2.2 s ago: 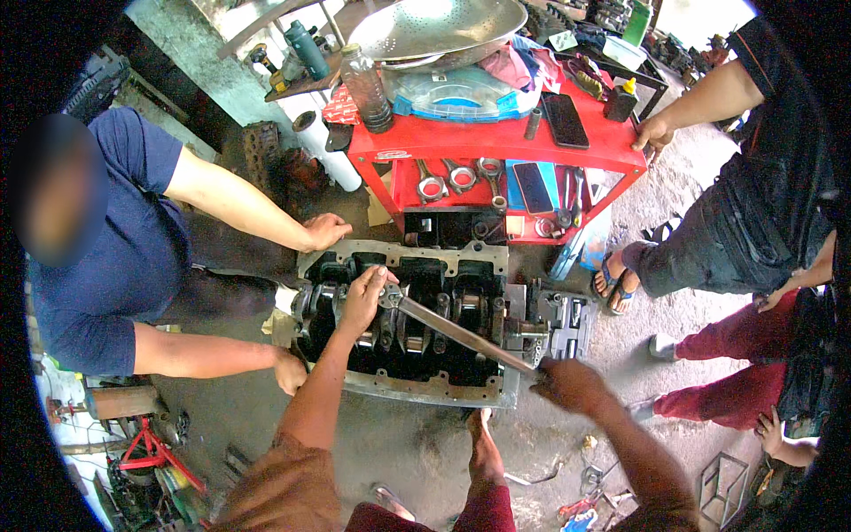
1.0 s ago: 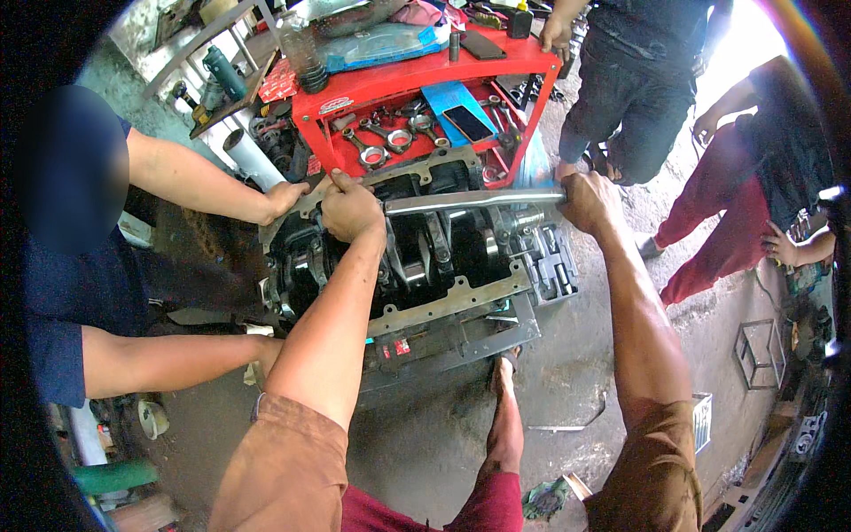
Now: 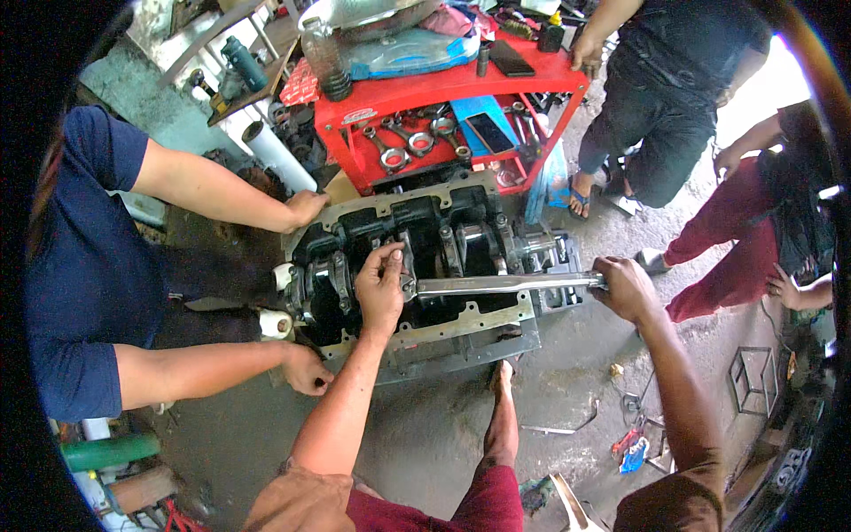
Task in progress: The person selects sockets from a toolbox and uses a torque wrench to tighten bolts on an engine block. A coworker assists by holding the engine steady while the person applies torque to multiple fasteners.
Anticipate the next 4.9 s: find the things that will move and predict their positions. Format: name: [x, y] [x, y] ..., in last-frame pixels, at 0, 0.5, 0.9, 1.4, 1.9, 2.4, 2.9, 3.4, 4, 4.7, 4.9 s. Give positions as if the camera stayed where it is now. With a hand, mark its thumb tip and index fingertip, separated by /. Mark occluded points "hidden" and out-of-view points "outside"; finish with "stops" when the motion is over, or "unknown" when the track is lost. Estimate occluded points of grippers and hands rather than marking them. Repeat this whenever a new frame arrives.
long chrome torque wrench: [512, 282] [511, 275] [536, 217] [542, 226] [533, 288] [491, 318] [543, 240] [537, 268] [546, 277] [550, 252] [554, 265]
left hand: [394, 251]/[399, 248] [375, 232]/[391, 241] [408, 201]/[413, 201] [440, 193]/[443, 188] [438, 169]/[450, 182] [461, 167]/[467, 178] [436, 187]/[438, 181] [437, 172]/[438, 164] [450, 200]/[451, 197] [440, 233]/[440, 232] [430, 215]/[439, 222]
right hand: [587, 293]/[596, 275] [593, 283]/[603, 277] [617, 220]/[623, 215] [609, 250]/[617, 230] [584, 343]/[601, 348] [524, 419]/[530, 413] [614, 270]/[618, 258] [605, 322]/[613, 321] [607, 320]/[622, 313] [618, 242]/[618, 229] [627, 271]/[628, 267]

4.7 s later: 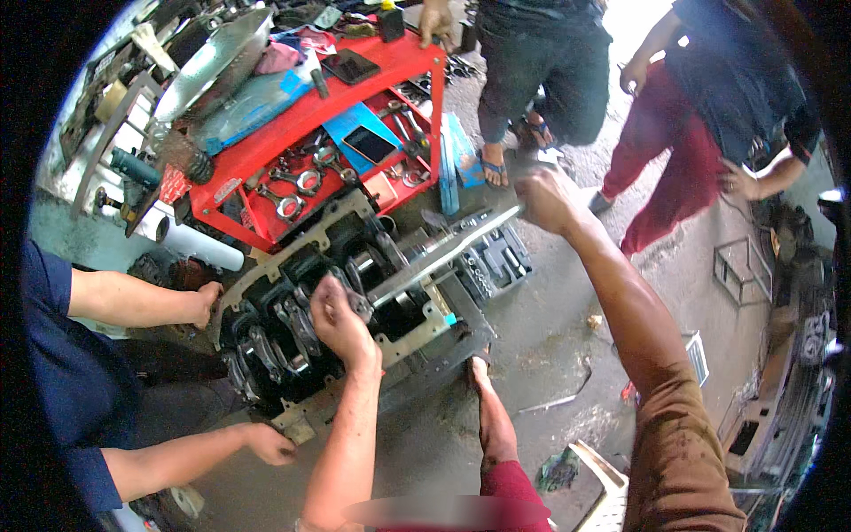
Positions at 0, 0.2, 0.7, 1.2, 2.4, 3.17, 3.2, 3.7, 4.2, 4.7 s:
long chrome torque wrench: [449, 250] [459, 262] [470, 337] [468, 354] [290, 248] [342, 290] [339, 284] [307, 247] [317, 230] [314, 247]
left hand: [327, 278]/[331, 274] [313, 263]/[329, 264] [334, 249]/[344, 256] [322, 265]/[332, 266] [212, 310]/[217, 308] [231, 297]/[240, 293] [231, 298]/[239, 295] [220, 301]/[230, 299] [218, 297]/[236, 299] [222, 301]/[237, 299]
right hand: [527, 206]/[522, 192] [548, 233]/[549, 228] [551, 360]/[561, 356] [555, 371]/[555, 361] [362, 182]/[350, 169] [442, 265]/[448, 243] [434, 249]/[437, 228] [379, 180]/[380, 172] [391, 165]/[393, 156] [379, 179]/[384, 177]

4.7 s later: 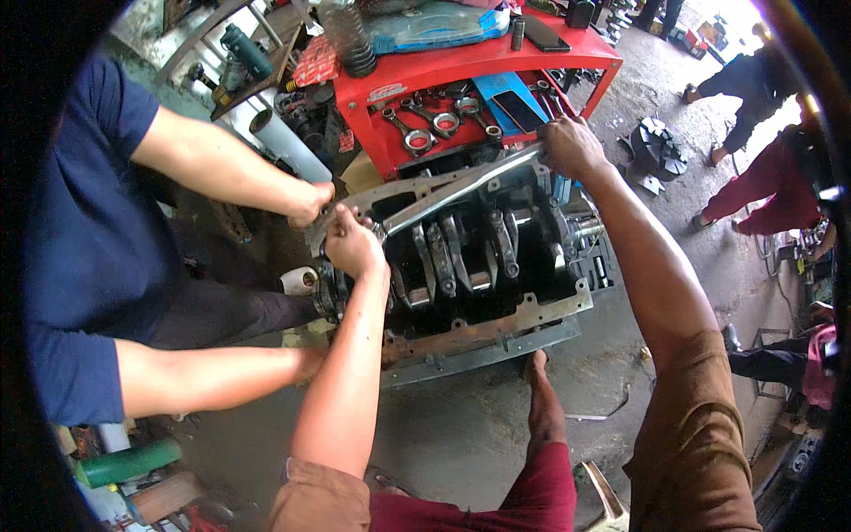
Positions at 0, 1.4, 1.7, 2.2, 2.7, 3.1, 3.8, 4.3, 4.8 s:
long chrome torque wrench: [468, 185] [505, 298] [505, 290] [499, 339] [479, 373] [484, 374] [613, 162] [642, 226] [632, 196]
left hand: [336, 204]/[354, 209] [369, 255]/[376, 248] [363, 255]/[369, 247] [352, 229]/[372, 229] [381, 212]/[400, 220] [388, 232]/[401, 236] [536, 161]/[537, 153] [548, 167]/[552, 161] [533, 150]/[533, 152]
right hand: [549, 147]/[551, 147] [595, 314]/[603, 303] [591, 305]/[600, 294] [583, 384]/[584, 384] [532, 451]/[540, 451] [552, 428]/[567, 418] [661, 164]/[662, 149] [699, 257]/[700, 248] [688, 218]/[693, 213]

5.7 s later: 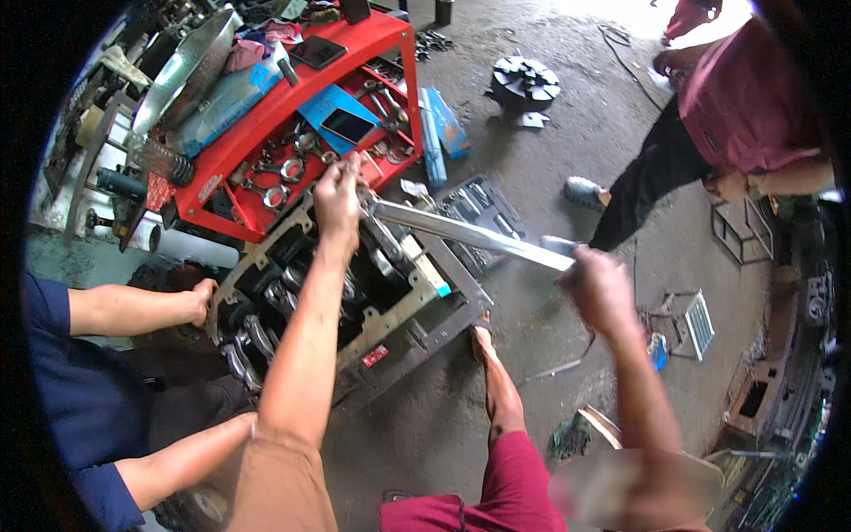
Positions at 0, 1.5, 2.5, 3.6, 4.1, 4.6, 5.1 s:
long chrome torque wrench: [476, 237] [496, 314] [229, 273] [252, 277] [226, 272] [277, 301] [279, 275]
left hand: [357, 157]/[368, 166] [400, 181]/[412, 181] [192, 363]/[193, 359] [196, 351]/[199, 346] [204, 359]/[199, 355] [200, 338]/[198, 330] [204, 335]/[205, 332]
right hand: [567, 279]/[578, 266] [560, 382]/[572, 380] [256, 209]/[250, 204] [288, 217]/[286, 209] [250, 202]/[250, 195] [336, 249]/[333, 242] [327, 220]/[329, 210]

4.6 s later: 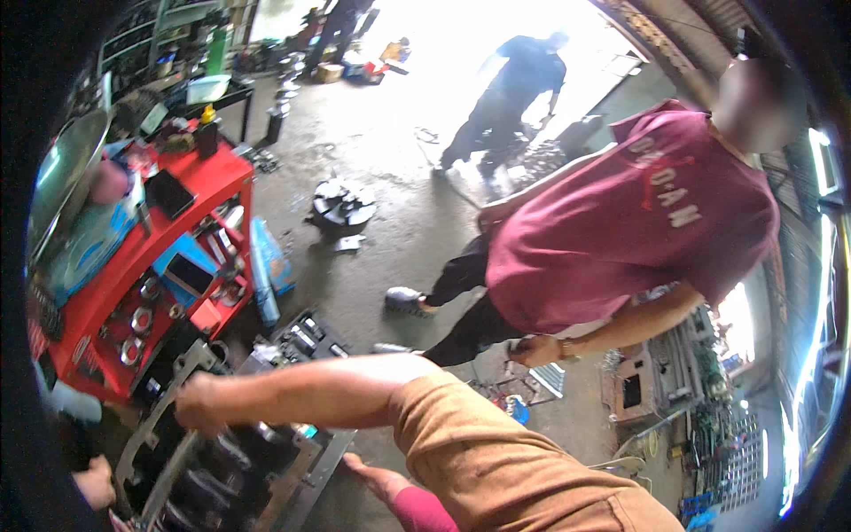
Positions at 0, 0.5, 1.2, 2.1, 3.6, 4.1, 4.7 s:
long chrome torque wrench: [166, 479] [160, 453] [207, 505] [152, 470] [233, 520] outside [382, 525]
right hand: [205, 424]/[199, 416] [190, 398]/[189, 387] [285, 513]/[285, 506] [155, 379]/[147, 374] [316, 509]/[313, 498] [315, 513]/[317, 510] [416, 495]/[410, 470]

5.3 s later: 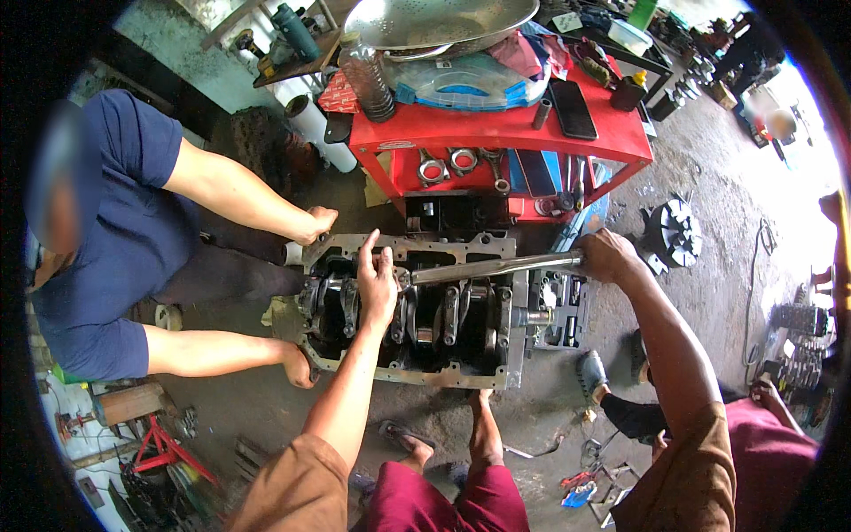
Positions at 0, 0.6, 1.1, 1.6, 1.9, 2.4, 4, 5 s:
long chrome torque wrench: [499, 266] [503, 259] [489, 247] [492, 236] [495, 240] [485, 282] [492, 309] [555, 293]
left hand: [390, 248]/[381, 232] [393, 259]/[389, 245] [361, 237]/[371, 242] [363, 226]/[368, 231] [365, 219]/[370, 224] [374, 282]/[375, 274] [369, 286]/[379, 286] [435, 227]/[455, 235]
right hand: [581, 268]/[589, 257] [578, 252]/[581, 232] [572, 227]/[578, 223] [580, 230]/[589, 220] [578, 247]/[591, 237] [570, 252]/[575, 242] [580, 296]/[582, 290] [622, 319]/[629, 314]

